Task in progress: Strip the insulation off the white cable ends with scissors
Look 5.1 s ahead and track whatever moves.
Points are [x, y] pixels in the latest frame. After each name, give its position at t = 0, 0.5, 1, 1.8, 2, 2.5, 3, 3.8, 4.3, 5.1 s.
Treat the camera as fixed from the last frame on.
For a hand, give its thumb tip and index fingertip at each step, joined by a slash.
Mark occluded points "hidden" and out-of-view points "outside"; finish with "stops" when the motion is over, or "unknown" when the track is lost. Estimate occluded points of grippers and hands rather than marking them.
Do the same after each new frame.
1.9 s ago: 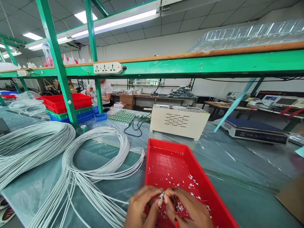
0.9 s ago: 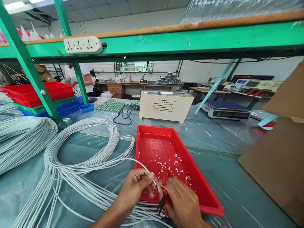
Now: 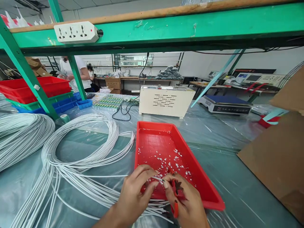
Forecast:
red-handled scissors: [175, 195] [173, 197] [176, 194] [176, 184] [174, 182] [171, 186] [168, 187] [166, 187] [177, 171] [176, 186]
white cable: [154, 178] [158, 184] [156, 181] [162, 188] [160, 184] [151, 174] [151, 176] [150, 176] [152, 175] [161, 187]
left hand: [157, 183]/[161, 178] [160, 182]/[164, 193] [160, 182]/[164, 189] [165, 189]/[174, 196] [163, 184]/[169, 193] [154, 174]/[158, 186] [157, 175]/[160, 187] [156, 173]/[159, 185] [157, 176]/[157, 179] [159, 190]/[164, 190]
right hand: [167, 186]/[165, 186] [166, 192]/[164, 191] [168, 187]/[163, 183] [163, 179]/[164, 186] [161, 175]/[163, 185] [165, 180]/[177, 190] [163, 180]/[174, 190] [162, 179]/[172, 191] [170, 170]/[182, 177] [164, 179]/[170, 192]

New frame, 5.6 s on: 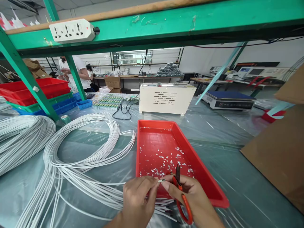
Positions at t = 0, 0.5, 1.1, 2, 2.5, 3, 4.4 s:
red-handled scissors: [180, 190] [179, 193] [180, 196] [172, 203] [183, 173] [175, 201] [187, 193]
white cable: [159, 181] [160, 182] [157, 181] [147, 171] [148, 171] [147, 171] [162, 185]
left hand: [156, 185]/[161, 185] [155, 184]/[162, 184] [158, 176]/[162, 200] [157, 176]/[160, 191] [157, 176]/[155, 184] [158, 177]/[154, 186] [163, 185]/[174, 200]
right hand: [161, 187]/[162, 184] [164, 184]/[167, 190] [171, 188]/[169, 189] [178, 195]/[167, 192] [181, 174]/[178, 168] [167, 194]/[159, 190] [166, 187]/[164, 183]

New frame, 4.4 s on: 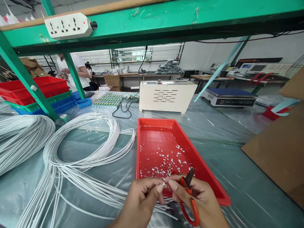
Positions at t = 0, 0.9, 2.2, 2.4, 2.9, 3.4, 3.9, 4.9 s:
red-handled scissors: [188, 192] [187, 193] [202, 179] [199, 179] [197, 180] [195, 180] [196, 181] [194, 203]
left hand: [164, 184]/[175, 199] [166, 188]/[167, 198] [145, 202]/[146, 196] [148, 209]/[148, 196] [149, 222]/[151, 207] [152, 222]/[153, 207] [159, 214]/[162, 206] [160, 205]/[161, 210]
right hand: [167, 187]/[165, 182] [167, 186]/[168, 186] [194, 174]/[190, 173] [192, 175]/[188, 171] [191, 175]/[186, 171] [190, 176]/[185, 172] [191, 177]/[185, 173] [178, 192]/[175, 190]

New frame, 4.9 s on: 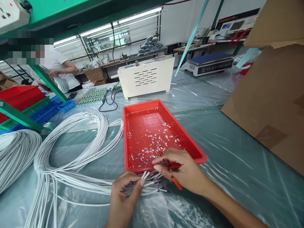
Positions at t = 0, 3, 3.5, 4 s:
red-handled scissors: [170, 171] hidden hidden [160, 178]
white cable: [144, 176] [124, 152] stops
left hand: [144, 182]/[145, 185] [131, 156]/[139, 161] [132, 157]/[139, 161] [133, 157]/[139, 163]

